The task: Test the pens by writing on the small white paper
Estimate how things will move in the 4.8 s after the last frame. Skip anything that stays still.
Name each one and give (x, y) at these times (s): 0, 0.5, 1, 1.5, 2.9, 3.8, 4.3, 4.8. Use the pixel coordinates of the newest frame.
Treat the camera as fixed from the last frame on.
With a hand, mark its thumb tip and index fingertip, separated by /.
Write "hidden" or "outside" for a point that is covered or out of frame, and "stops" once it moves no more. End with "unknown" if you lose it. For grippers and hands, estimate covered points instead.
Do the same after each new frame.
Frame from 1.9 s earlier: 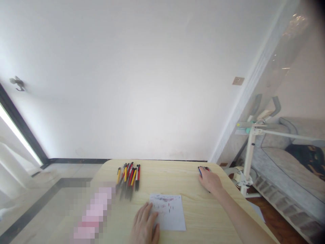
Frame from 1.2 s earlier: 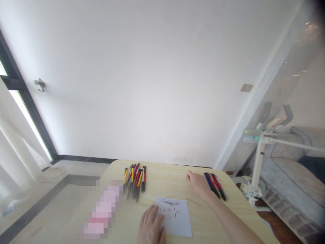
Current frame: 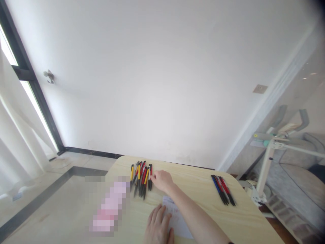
red pen with black grip: (151, 177) (151, 177) (152, 177) (154, 178) (160, 176) (172, 190) (175, 203) (179, 206)
left hand: (166, 229)/(171, 216) (168, 228)/(172, 215) (166, 229)/(171, 212) (167, 228)/(171, 212) (166, 229)/(171, 214) (172, 227)/(171, 213) (173, 226)/(175, 225) (176, 229)/(178, 229)
right hand: (151, 176)/(155, 179) (151, 176)/(154, 179) (151, 177)/(154, 178) (153, 179)/(154, 178) (160, 176)/(160, 180) (172, 189)/(174, 199) (175, 204)/(177, 212) (175, 219)/(175, 222)

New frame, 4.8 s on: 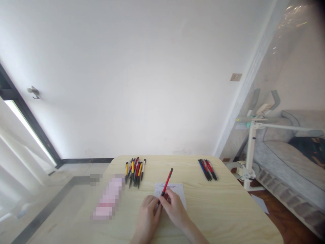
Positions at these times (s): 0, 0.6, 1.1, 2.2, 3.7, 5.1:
red pen with black grip: (165, 186) (159, 201) (152, 201) (154, 206) stops
left hand: (162, 204)/(164, 203) (160, 201)/(162, 206) (153, 197)/(152, 210) (155, 200)/(153, 218) stops
right hand: (161, 196)/(161, 199) (167, 214)/(166, 217) (167, 209)/(165, 218) (171, 207)/(171, 220) (173, 204)/(172, 220) (170, 209)/(173, 223)

